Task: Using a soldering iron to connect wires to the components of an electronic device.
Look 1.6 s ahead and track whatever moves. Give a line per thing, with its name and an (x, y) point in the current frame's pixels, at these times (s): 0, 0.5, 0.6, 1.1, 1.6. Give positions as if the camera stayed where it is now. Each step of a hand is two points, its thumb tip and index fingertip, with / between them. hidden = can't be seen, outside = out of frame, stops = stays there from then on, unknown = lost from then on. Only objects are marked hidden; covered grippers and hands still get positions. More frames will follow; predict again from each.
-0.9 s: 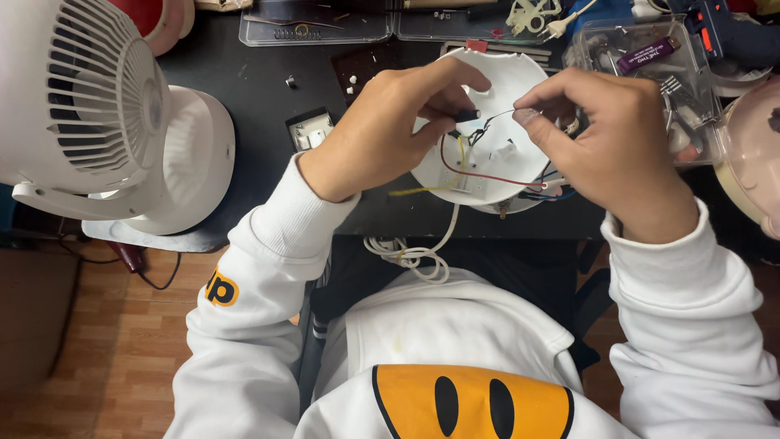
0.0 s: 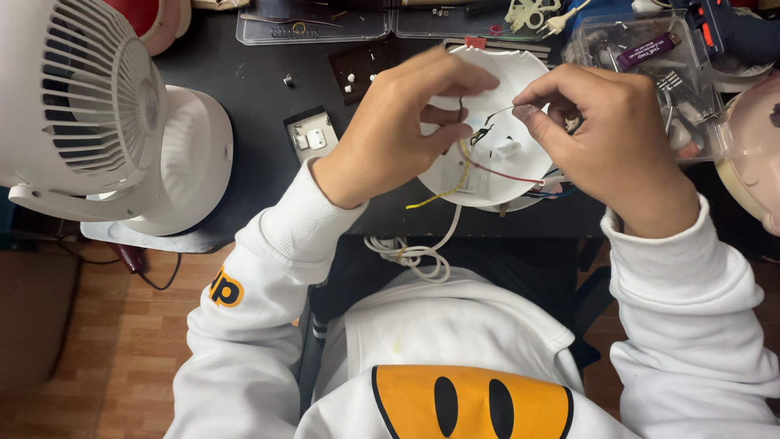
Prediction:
left hand: (464, 135)/(490, 89) (454, 149)/(489, 83) (457, 154)/(488, 87) (449, 146)/(496, 85) (461, 137)/(486, 109)

